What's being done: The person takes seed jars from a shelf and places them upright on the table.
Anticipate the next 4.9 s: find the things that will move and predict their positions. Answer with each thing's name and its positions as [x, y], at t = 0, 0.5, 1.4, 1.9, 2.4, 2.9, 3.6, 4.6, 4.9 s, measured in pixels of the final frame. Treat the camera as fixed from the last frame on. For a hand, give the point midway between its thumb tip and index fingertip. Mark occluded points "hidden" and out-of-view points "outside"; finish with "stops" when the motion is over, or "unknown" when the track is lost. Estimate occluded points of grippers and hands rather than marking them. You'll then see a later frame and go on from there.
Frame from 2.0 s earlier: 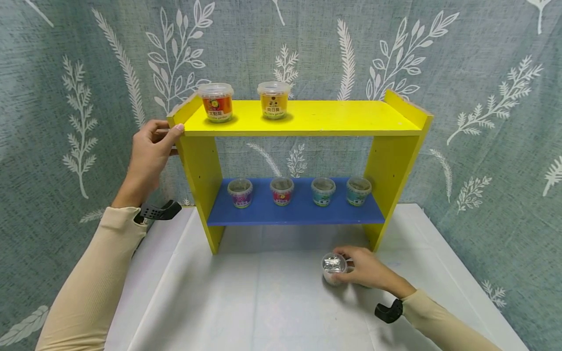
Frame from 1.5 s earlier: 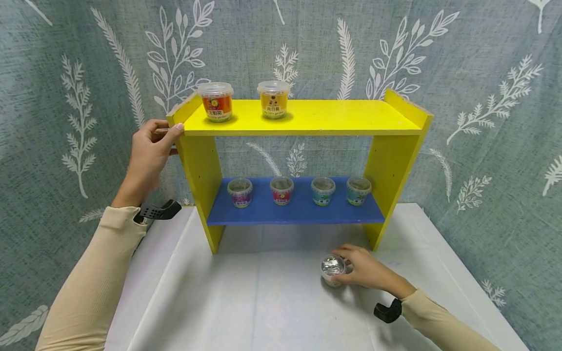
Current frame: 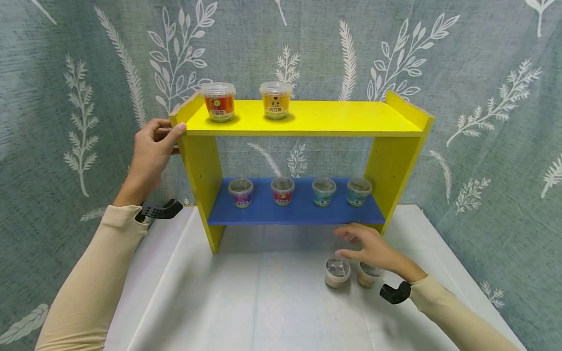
right hand: [328, 243] [328, 227] [318, 194] [313, 171] [302, 150] [288, 129] [278, 101] [272, 87] [269, 85]

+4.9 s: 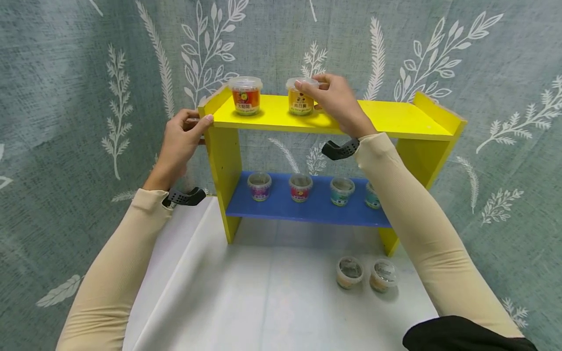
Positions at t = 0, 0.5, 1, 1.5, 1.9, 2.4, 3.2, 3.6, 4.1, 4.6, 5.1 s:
seed jar with yellow label: [301, 97] [301, 97] [306, 96] [314, 101] [320, 103] [325, 107] [326, 124] [327, 137] [328, 152] [328, 165] [329, 177]
right hand: [296, 81] [295, 83] [298, 82] [309, 87] [314, 89] [319, 93] [320, 111] [323, 125] [324, 141] [324, 155] [325, 167]

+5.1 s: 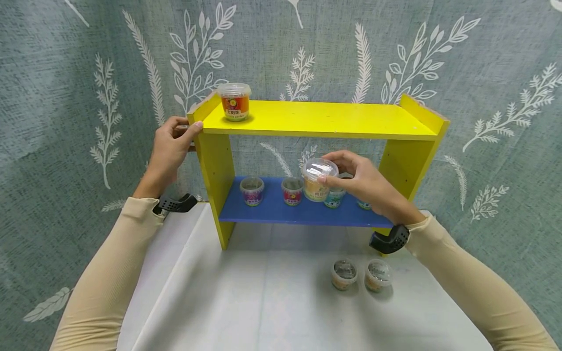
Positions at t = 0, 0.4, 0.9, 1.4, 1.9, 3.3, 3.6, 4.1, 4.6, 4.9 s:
seed jar with yellow label: [319, 179] [319, 191] [320, 202] [319, 216] [317, 229] [317, 247] [316, 252] [315, 258] [315, 261] [314, 264]
right hand: [314, 170] [314, 182] [314, 193] [313, 208] [311, 220] [310, 240] [309, 244] [308, 251] [306, 255] [305, 259]

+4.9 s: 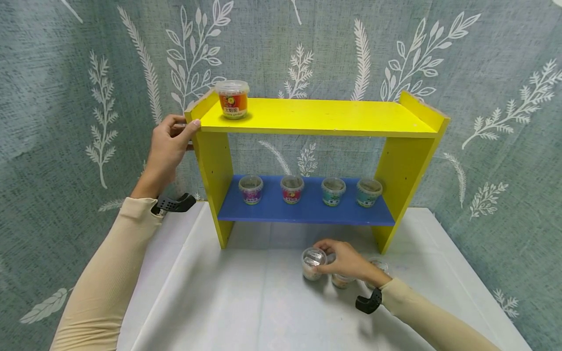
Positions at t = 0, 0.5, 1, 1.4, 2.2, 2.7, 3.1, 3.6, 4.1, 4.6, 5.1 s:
right hand: [305, 258] [304, 262] [303, 263] [305, 257] [307, 230] [299, 214] [289, 200] [274, 184] [264, 171] [255, 155] [247, 137]

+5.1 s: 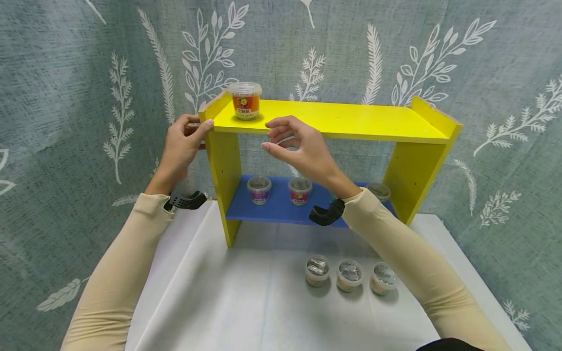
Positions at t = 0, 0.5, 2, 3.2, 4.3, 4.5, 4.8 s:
seed jar with red-orange label: [246, 100] [246, 100] [245, 100] [246, 101] [254, 108] [254, 111] [254, 112]
right hand: [260, 138] [254, 121] [245, 87] [237, 87] [246, 96] [247, 99] [249, 102]

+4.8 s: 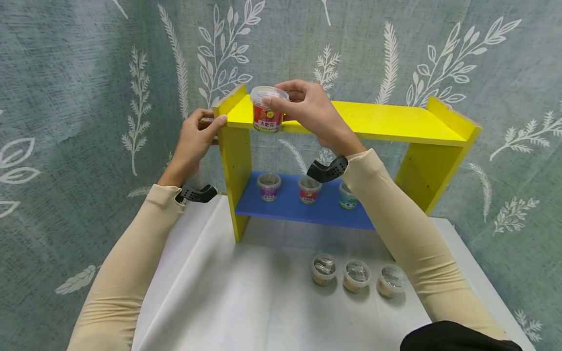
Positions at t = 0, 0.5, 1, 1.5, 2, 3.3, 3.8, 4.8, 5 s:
seed jar with red-orange label: [269, 109] [268, 118] [272, 134] [276, 156] [278, 170] [284, 205] [286, 214] [286, 233] [287, 237]
right hand: [264, 99] [263, 107] [268, 124] [271, 146] [274, 159] [278, 198] [279, 206] [278, 226] [279, 230]

